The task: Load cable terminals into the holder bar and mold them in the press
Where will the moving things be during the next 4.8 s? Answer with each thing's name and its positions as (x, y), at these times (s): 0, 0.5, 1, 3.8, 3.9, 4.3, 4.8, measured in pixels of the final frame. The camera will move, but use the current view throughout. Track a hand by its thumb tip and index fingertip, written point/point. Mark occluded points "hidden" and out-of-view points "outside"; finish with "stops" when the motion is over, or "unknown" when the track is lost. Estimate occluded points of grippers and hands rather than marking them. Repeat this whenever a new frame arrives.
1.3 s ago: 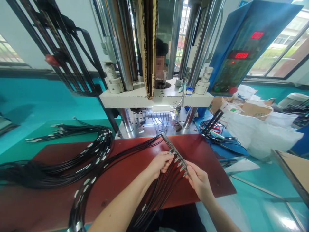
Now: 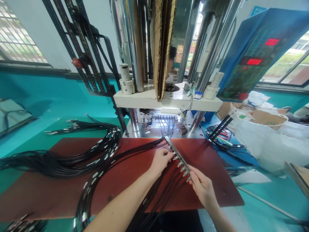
metal holder bar: (178, 155) (179, 156) (180, 157) (185, 167) stops
metal holder bar: hidden hidden hidden hidden (166, 119) (166, 127) (203, 143)
bunch of black cables with terminals: (163, 191) (165, 191) (165, 189) (161, 161) stops
bunch of black cables with terminals: (133, 151) (133, 151) (133, 151) (168, 142) (169, 144) (170, 152) (178, 169)
white plastic runner strip: hidden hidden hidden hidden hidden (169, 130) (187, 144)
left hand: (174, 153)/(171, 158) (171, 150)/(165, 160) (174, 152)/(166, 162) (171, 145)/(169, 142) (171, 138)/(172, 140) (177, 144)/(179, 148) (192, 172)/(190, 180)

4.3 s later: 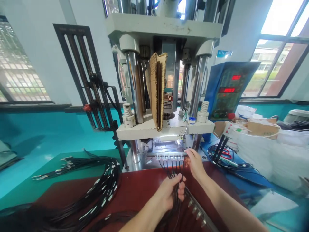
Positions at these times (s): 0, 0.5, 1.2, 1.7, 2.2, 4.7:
metal holder bar: (167, 155) (206, 167) (218, 189) stops
bunch of black cables with terminals: (175, 185) (188, 208) (197, 220) (204, 225) (176, 187) outside
white plastic runner strip: (170, 158) (191, 172) (204, 186) (218, 186) hidden hidden
left hand: (181, 173)/(183, 178) (202, 208)/(202, 220) (215, 226)/outside outside (195, 178)/(193, 186) outside
right hand: (185, 150)/(185, 152) (222, 168)/(221, 168) (221, 198)/(218, 201) (240, 200)/(241, 208) (276, 228)/(270, 216) (17, 116)/(18, 129)

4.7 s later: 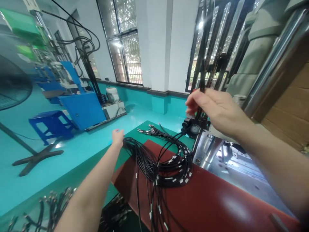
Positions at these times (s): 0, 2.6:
bunch of black cables with terminals: (137, 171) (178, 188)
left hand: (132, 126)/(133, 126) outside
right hand: (192, 93)/(190, 105) outside

